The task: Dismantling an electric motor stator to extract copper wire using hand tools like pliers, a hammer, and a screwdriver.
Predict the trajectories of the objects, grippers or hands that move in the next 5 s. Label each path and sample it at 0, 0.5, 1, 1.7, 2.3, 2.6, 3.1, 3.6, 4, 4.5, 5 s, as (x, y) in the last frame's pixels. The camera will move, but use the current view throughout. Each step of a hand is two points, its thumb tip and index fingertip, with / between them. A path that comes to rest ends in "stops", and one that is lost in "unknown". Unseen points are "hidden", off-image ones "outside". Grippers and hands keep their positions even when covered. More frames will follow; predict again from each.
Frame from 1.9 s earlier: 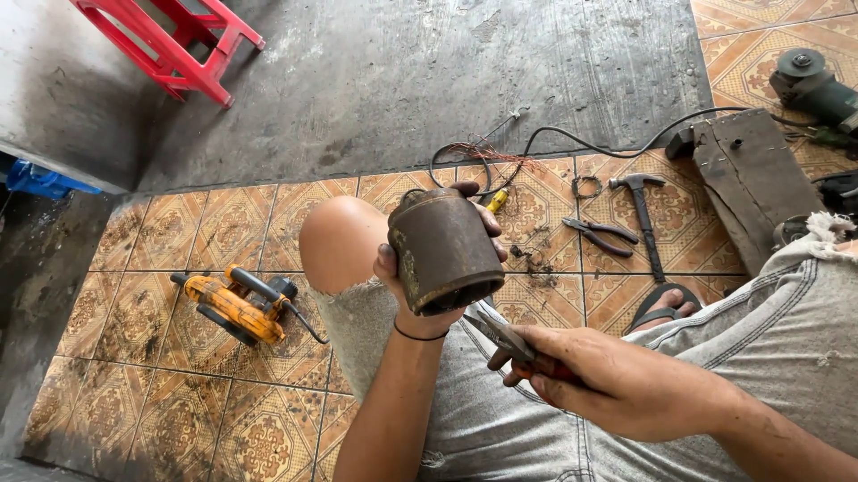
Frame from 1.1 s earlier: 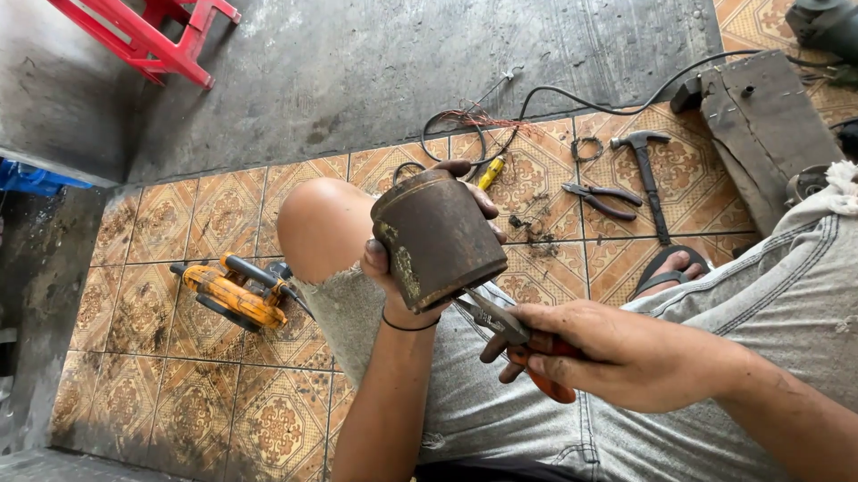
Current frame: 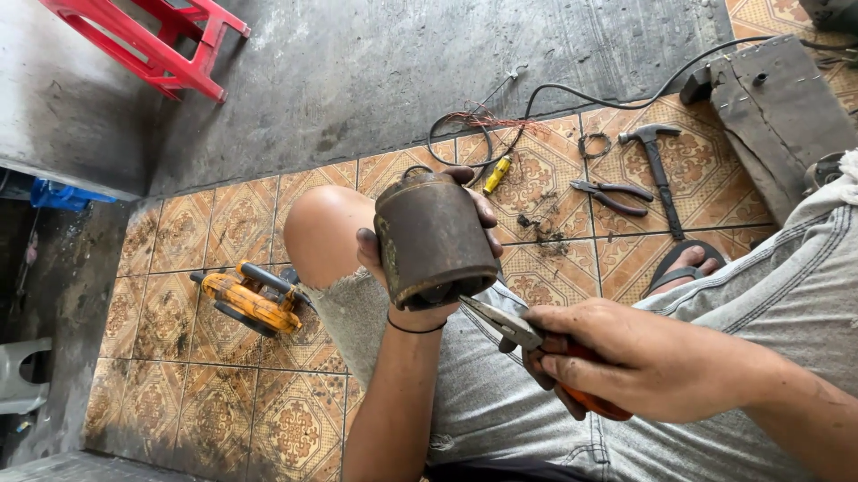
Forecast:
cylindrical metal stator housing: (434, 241) (434, 253) (442, 242) (442, 230) (443, 223) (457, 212) (441, 239) (444, 252) (461, 219) (471, 244) (487, 254)
orange-handled needle-nose pliers: (543, 348) (546, 360) (547, 357) (527, 350) (546, 335) (561, 333) (559, 362) (560, 359) (600, 313) (597, 335) (589, 340)
left hand: (358, 237)/(462, 171) (351, 246)/(468, 181) (363, 222)/(482, 179) (364, 220)/(460, 168) (367, 208)/(451, 161) (380, 203)/(458, 170) (358, 231)/(458, 167) (360, 248)/(470, 178) (501, 265)/(426, 146) (526, 289)/(442, 202) (508, 314)/(467, 237)
right hand: (550, 366)/(553, 383) (561, 390)/(565, 404) (560, 385)/(570, 403) (538, 370)/(528, 389) (544, 353)/(551, 376) (564, 342)/(538, 353) (566, 373)/(541, 391) (574, 383)/(545, 377) (622, 335)/(621, 343) (627, 360)/(604, 343) (617, 364)/(597, 347)

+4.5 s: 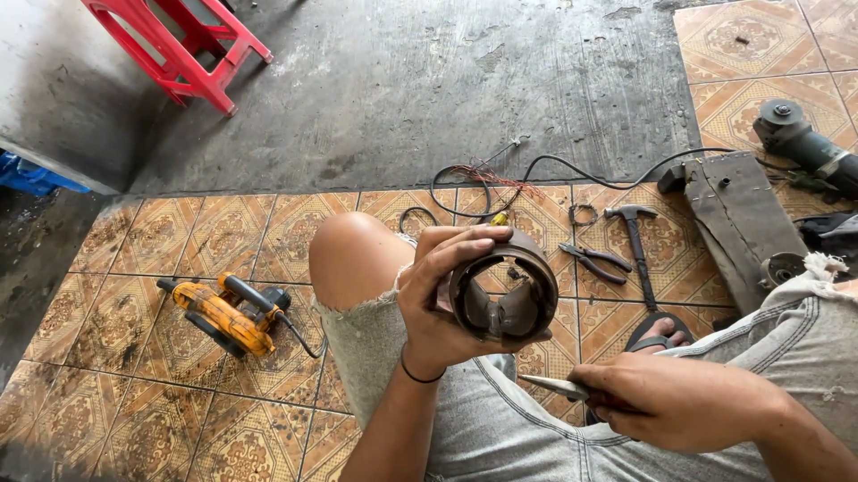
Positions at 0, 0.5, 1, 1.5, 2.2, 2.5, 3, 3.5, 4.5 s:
cylindrical metal stator housing: (504, 285) (518, 296) (527, 315) (533, 333) (532, 338) (518, 331) (496, 329) (499, 340) (487, 349)
orange-handled needle-nose pliers: (585, 392) (576, 397) (580, 398) (576, 408) (573, 399) (563, 396) (567, 403) (567, 401) (593, 364)
left hand: (544, 334)/(489, 245) (530, 353)/(505, 279) (529, 368)/(509, 313) (529, 387)/(508, 340) (519, 396)/(504, 322) (539, 390)/(495, 298) (511, 408)/(481, 272) (527, 406)/(484, 311) (481, 438)/(469, 294)
right hand: (611, 419)/(589, 401) (602, 421)/(583, 404) (600, 417)/(591, 409) (610, 427)/(611, 421) (606, 427)/(598, 419) (595, 418)/(599, 421) (596, 429)/(592, 426) (594, 423)/(592, 418) (613, 391)/(581, 380)

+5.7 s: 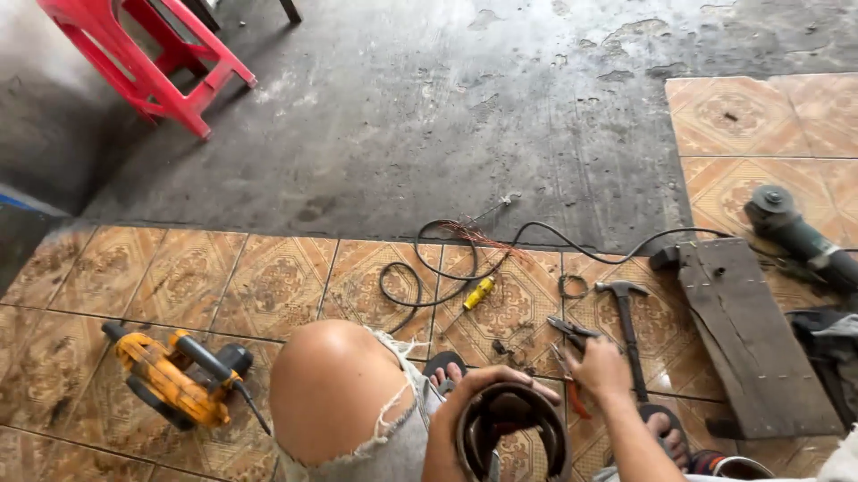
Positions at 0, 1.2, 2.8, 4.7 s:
cylindrical metal stator housing: (511, 432) (448, 440) outside outside
black and red cutting pliers: (576, 333) (631, 296) outside outside
left hand: (501, 391)/(519, 376) outside outside outside
right hand: (561, 351)/(587, 359) (611, 272)/(611, 268) outside outside

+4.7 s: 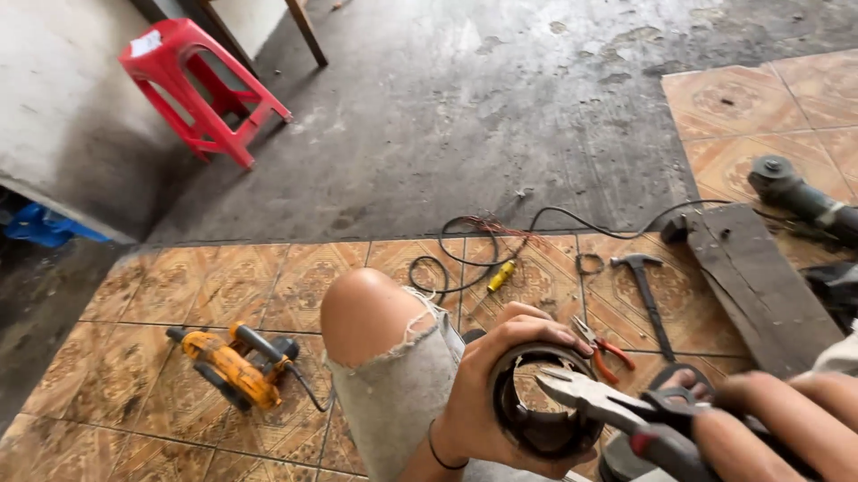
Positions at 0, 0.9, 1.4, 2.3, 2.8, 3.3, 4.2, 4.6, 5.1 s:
cylindrical metal stator housing: (547, 400) (556, 391) (547, 384) (548, 384) (552, 389) (556, 395) (549, 390) (552, 392) (513, 379)
black and red cutting pliers: (641, 418) (638, 397) (631, 397) (653, 411) (642, 398) (632, 403) (608, 401) (608, 400) (625, 408)
left hand: (580, 449)/(566, 337) (596, 439)/(570, 332) (592, 437)/(554, 324) (582, 431)/(554, 328) (587, 442)/(560, 332) (592, 446)/(564, 337) (578, 427)/(552, 336) (580, 419)/(553, 337) (559, 423)/(519, 326)
right hand: (646, 431)/(686, 418) (701, 413)/(691, 407) (684, 423)/(695, 403) (703, 480)/(698, 412) (690, 474)/(691, 423) (683, 475)/(673, 420) (653, 447)/(645, 420) (655, 452)/(654, 415) (672, 478)/(654, 412)

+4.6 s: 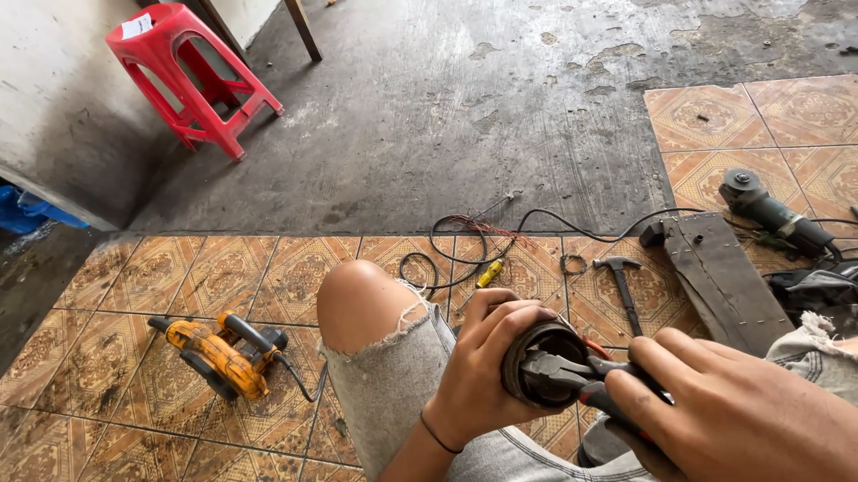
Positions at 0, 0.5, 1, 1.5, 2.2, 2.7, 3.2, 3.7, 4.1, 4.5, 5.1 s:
cylindrical metal stator housing: (546, 366) (520, 348) (532, 358) (515, 354) (542, 368) (555, 361) (502, 283) (446, 263) (491, 205) (535, 311) (546, 324)
black and red cutting pliers: (594, 380) (613, 385) (594, 399) (582, 429) outside (562, 440) (748, 315) (612, 294) (608, 290) (600, 297) (600, 297)
left hand: (570, 392)/(549, 314) (552, 393)/(519, 302) (558, 401)/(529, 311) (554, 379)/(501, 318) (565, 403)/(492, 387) (530, 377)/(502, 354) (528, 334)/(441, 251) (430, 342)/(437, 253) (483, 258)/(490, 217) (538, 358)/(541, 325) (543, 366)/(553, 338)
right hand: (635, 428)/(635, 394) (650, 452)/(636, 390) (614, 451)/(634, 427) (596, 479)/(609, 477) outside outside (737, 355)/(742, 387) (615, 313)/(626, 316) (615, 319)/(634, 311) (619, 321)/(634, 309) (648, 313)/(666, 323)

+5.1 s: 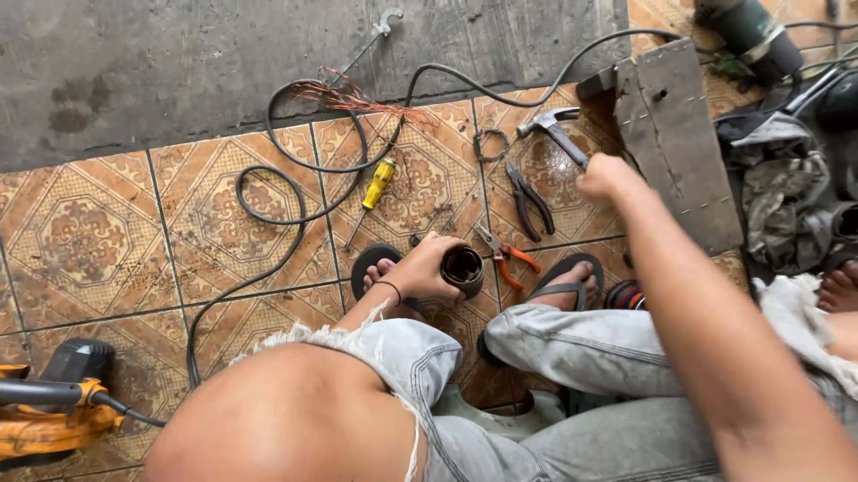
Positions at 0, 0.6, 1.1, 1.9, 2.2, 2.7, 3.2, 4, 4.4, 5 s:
claw hammer: (566, 143) (622, 154) (604, 135) (633, 167) (632, 166) (634, 165) (633, 170) (612, 156) stops
yellow-handled screwdriver: (377, 187) (377, 187) (377, 187) (408, 180) (453, 226) (456, 229) (470, 239) (472, 258) (469, 242) (467, 236)
left hand: (458, 301)/(467, 249) (459, 295)/(477, 248) (465, 290)/(484, 238) (427, 191)/(418, 168) (463, 245)/(467, 218) (477, 245)/(466, 221) (499, 242)/(472, 229) (488, 261)/(472, 251) (478, 250)/(480, 233) (490, 247)/(480, 242)
right hand: (579, 184)/(596, 188) (703, 161)/(731, 161) (689, 158)/(698, 156) (694, 179)/(720, 192) (690, 183)/(717, 188) (693, 183)/(720, 183) (694, 188)/(720, 186) (676, 184)/(691, 174) (690, 179)/(695, 171) (682, 183)/(695, 171)

